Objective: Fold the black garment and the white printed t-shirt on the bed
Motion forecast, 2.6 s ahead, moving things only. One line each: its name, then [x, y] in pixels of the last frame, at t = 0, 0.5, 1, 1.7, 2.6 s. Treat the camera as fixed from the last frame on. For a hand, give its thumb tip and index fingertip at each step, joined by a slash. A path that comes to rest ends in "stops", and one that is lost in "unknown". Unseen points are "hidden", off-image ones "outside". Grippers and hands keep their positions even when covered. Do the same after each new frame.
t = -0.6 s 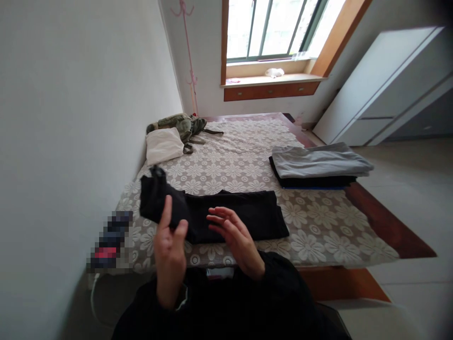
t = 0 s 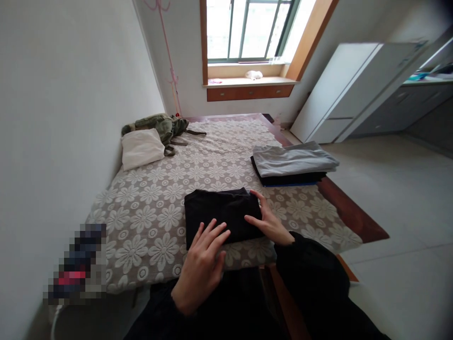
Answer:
black garment: [223, 214] [228, 215] [229, 215] [237, 216] [235, 216]
left hand: [222, 252]/[234, 233] [199, 251]/[215, 229] [193, 257]/[214, 228] [116, 247]/[107, 231] [94, 246]/[69, 232]
right hand: [246, 216]/[251, 191] [255, 216]/[250, 198] [257, 216]/[258, 195] [259, 212]/[264, 193] [256, 215]/[261, 201]

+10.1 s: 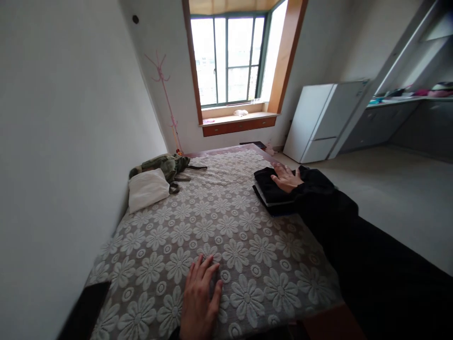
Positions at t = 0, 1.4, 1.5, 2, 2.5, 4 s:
white printed t-shirt: [148, 189] [148, 189] [151, 185] [148, 174] [236, 252] [232, 267]
left hand: [215, 282]/[220, 266] [177, 210]/[178, 205] [166, 201]/[163, 193] [150, 175]/[150, 178] [205, 227]/[205, 230] [211, 233]/[213, 233]
right hand: [271, 176]/[274, 166] [223, 225]/[219, 217] [224, 225]/[219, 217] [224, 226]/[219, 217] [229, 215]/[219, 219] unknown

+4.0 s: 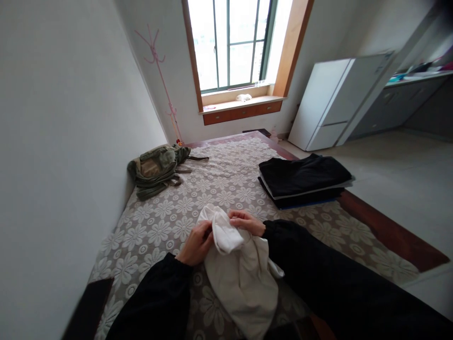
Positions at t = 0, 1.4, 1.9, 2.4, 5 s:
white printed t-shirt: [239, 269] [222, 244] [228, 266] [226, 274] outside
left hand: [215, 231]/[217, 230] [154, 212]/[154, 210] [160, 209]/[162, 209] unknown

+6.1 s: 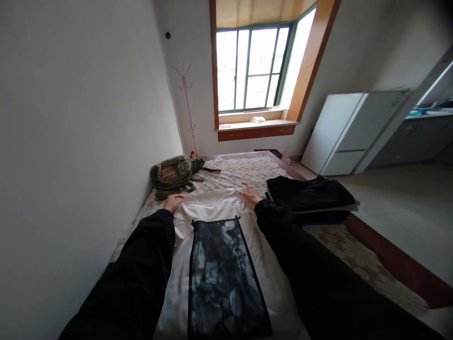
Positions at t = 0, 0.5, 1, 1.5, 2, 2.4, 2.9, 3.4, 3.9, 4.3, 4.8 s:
left hand: [185, 196]/[183, 196] [179, 199]/[182, 193] [185, 200]/[183, 200] [191, 197]/[190, 195] [188, 201]/[194, 201] [189, 200]/[193, 201] [190, 199]/[196, 199] [191, 198]/[195, 192] [191, 200]/[192, 190] [191, 200]/[192, 195] [184, 200]/[188, 197]
right hand: [241, 193]/[239, 186] [246, 194]/[239, 188] [243, 192]/[241, 190] [235, 195]/[237, 194] [241, 195]/[238, 192] [242, 195]/[239, 195] [241, 195]/[234, 195] [240, 193]/[233, 184] [237, 196]/[232, 186] [234, 196]/[229, 192] [236, 193]/[234, 191]

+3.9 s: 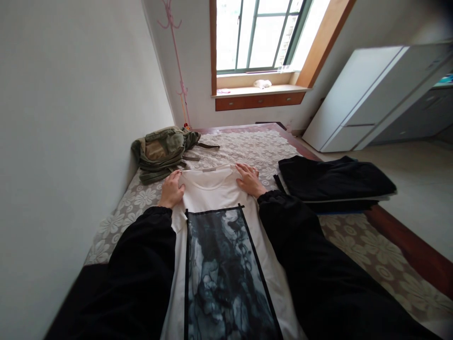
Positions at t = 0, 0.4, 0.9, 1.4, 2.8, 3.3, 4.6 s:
white printed t-shirt: [224, 257] [224, 257] [226, 257] [226, 258] [228, 255] [227, 255] [236, 262]
left hand: [183, 185]/[184, 172] [183, 185]/[185, 178] [175, 186]/[180, 181] [170, 184]/[171, 182] [164, 182]/[164, 181] [165, 181]/[165, 181] [265, 221]/[263, 211]
right hand: [239, 180]/[234, 168] [237, 180]/[230, 175] [238, 176]/[235, 173] [241, 170]/[239, 171] [237, 168]/[239, 163] [232, 168]/[231, 169] [271, 206]/[267, 197]

